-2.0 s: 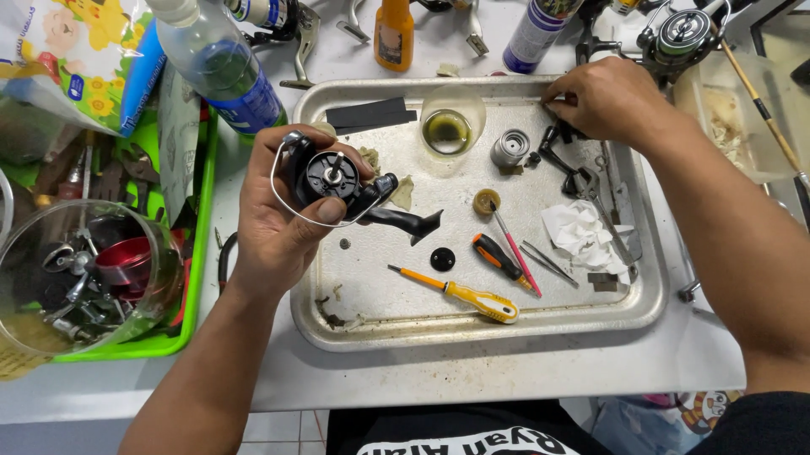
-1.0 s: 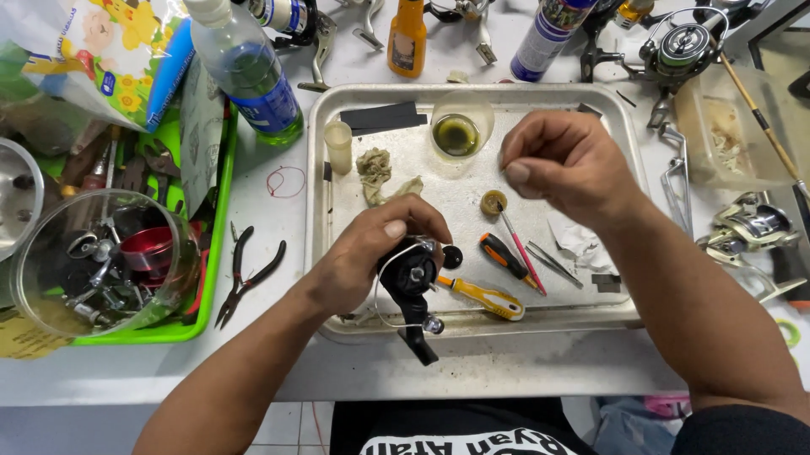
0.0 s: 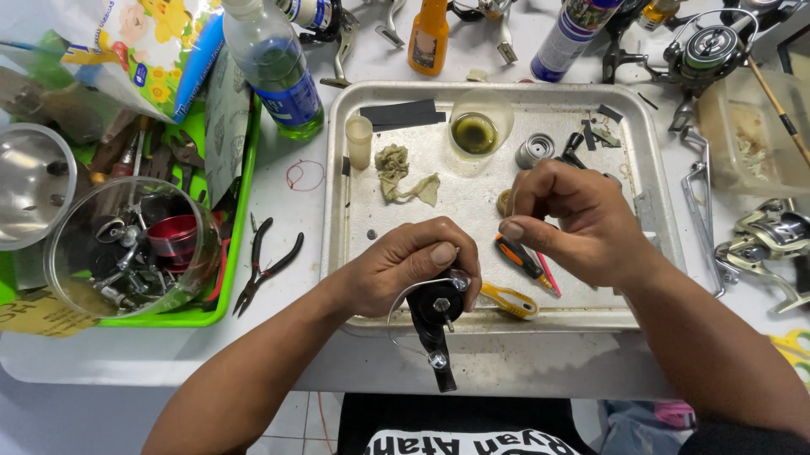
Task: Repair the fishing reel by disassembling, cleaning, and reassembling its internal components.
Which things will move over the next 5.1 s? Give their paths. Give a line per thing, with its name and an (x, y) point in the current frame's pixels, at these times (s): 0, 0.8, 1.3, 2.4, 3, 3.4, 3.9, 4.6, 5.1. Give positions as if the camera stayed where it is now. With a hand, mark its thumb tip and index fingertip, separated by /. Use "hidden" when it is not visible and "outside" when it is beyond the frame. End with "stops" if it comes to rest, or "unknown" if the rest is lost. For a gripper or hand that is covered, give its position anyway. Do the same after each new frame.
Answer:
black spinning fishing reel: (434, 311) (410, 267) (414, 277) (429, 289) (434, 288) (436, 288) (430, 292) (421, 279) (313, 192)
black and orange screwdriver: (521, 258) (521, 258) (523, 248) (568, 253) (558, 257) (560, 262) (540, 271) (543, 248) (504, 216)
left hand: (451, 245)/(483, 271) (422, 203)/(435, 230) (437, 214)/(449, 247) (461, 232)/(467, 266) (462, 233)/(470, 263) (465, 240)/(470, 267) (465, 242)/(466, 272) (451, 225)/(456, 255) (302, 122)/(332, 149)
right hand: (499, 224)/(510, 218) (541, 220)/(555, 208) (505, 251)/(530, 234) (536, 247)/(541, 215) (534, 257)/(529, 230) (541, 253)/(528, 236) (517, 264)/(495, 238) (529, 246)/(514, 230) (493, 217)/(496, 205)

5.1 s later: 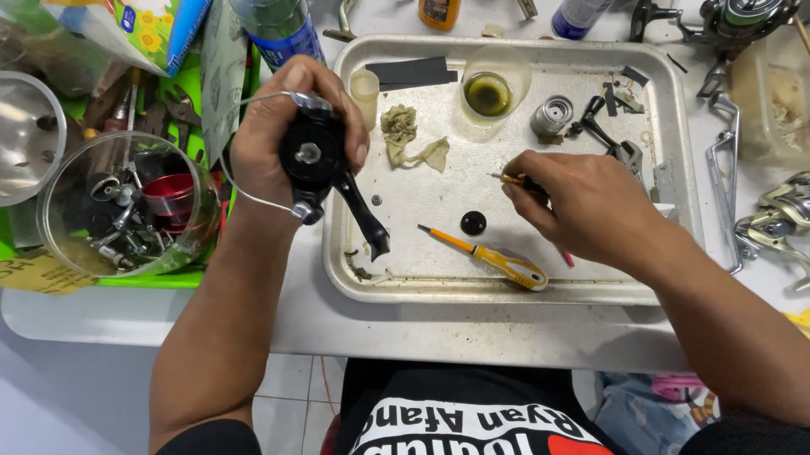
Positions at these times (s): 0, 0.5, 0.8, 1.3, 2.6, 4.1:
black spinning fishing reel: (316, 158) (286, 135) (283, 130) (284, 127) (257, 141) (255, 140)
black and orange screwdriver: (534, 186) (521, 211) (514, 225) (503, 246) (443, 109) (392, 175)
yellow screwdriver: (494, 259) (494, 259) (494, 259) (486, 251) (543, 262) (543, 262)
crumpled stained rag: (409, 138) (394, 138) (408, 140) (446, 164) (446, 164) hidden
left hand: (304, 76)/(337, 110) (259, 59)/(301, 82) (255, 60)/(299, 81) (254, 63)/(299, 76) (209, 59)/(263, 72) (198, 64)/(264, 65)
right hand: (507, 191)/(511, 179) (415, 170)/(394, 138) (431, 157)/(440, 148) (485, 263)/(511, 253) (424, 140)/(431, 107) (379, 173)/(379, 171)

